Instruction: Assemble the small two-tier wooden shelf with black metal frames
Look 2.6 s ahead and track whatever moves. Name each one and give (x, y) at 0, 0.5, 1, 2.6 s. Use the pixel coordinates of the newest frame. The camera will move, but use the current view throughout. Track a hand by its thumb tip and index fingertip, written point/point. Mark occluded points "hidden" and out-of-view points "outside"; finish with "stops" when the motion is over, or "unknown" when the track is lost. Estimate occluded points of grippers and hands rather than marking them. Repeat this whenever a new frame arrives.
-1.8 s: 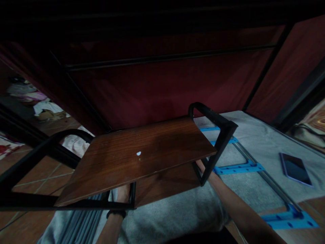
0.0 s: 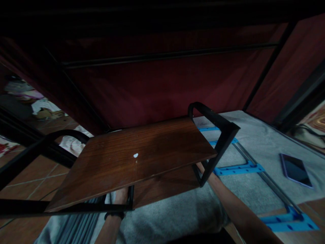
right hand: (196, 159)/(194, 160) (196, 158)/(196, 158) (202, 136)/(201, 136) (194, 115)/(195, 118)

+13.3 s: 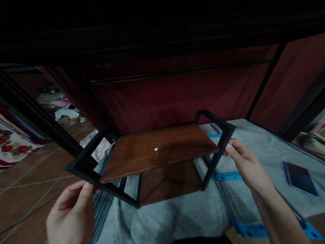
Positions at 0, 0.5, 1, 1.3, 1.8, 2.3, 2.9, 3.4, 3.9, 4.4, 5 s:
left hand: (94, 181)/(89, 180) (99, 179)/(94, 183) (99, 182)/(95, 181) (99, 180)/(93, 178) (100, 180)/(94, 179) (100, 180)/(94, 180) (96, 180)/(90, 182) (98, 182)/(91, 182) (98, 181)/(95, 183) (96, 180)/(95, 183) (94, 181)/(96, 186)

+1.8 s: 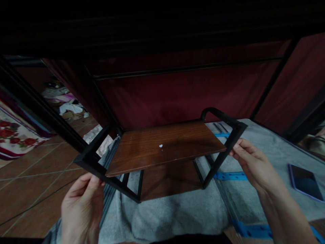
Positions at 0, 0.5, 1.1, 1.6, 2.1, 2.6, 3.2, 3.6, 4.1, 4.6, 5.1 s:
left hand: (102, 174)/(96, 173) (102, 174)/(96, 174) (99, 174)/(92, 176) (101, 176)/(94, 176) (101, 175)/(97, 177) (99, 174)/(97, 177) (96, 175)/(98, 180) (86, 178)/(93, 171) (92, 177)/(94, 172) (92, 176)/(92, 174) (86, 177)/(87, 175)

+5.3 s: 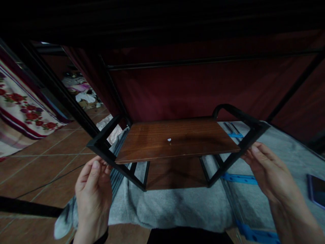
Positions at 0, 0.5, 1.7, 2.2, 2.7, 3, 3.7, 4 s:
left hand: (100, 160)/(101, 159) (101, 160)/(102, 158) (105, 161)/(102, 162) (102, 160)/(102, 161) (103, 161)/(104, 162) (101, 161)/(103, 161) (106, 163)/(107, 163) (121, 165)/(120, 166)
right hand: (250, 146)/(245, 147) (248, 148)/(243, 146) (242, 149)/(242, 149) (248, 146)/(244, 145) (247, 147)/(244, 147) (247, 148)/(243, 147) (244, 150)/(241, 149) (240, 155)/(236, 153)

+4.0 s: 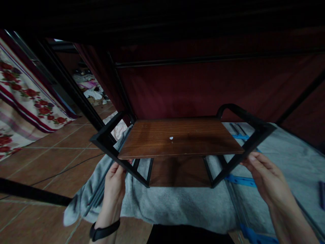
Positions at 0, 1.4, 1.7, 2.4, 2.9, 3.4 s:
right hand: (248, 156)/(244, 155) (241, 172)/(241, 171) (245, 174)/(245, 172) (247, 176)/(249, 174) (252, 173)/(252, 171) (245, 168)/(244, 167)

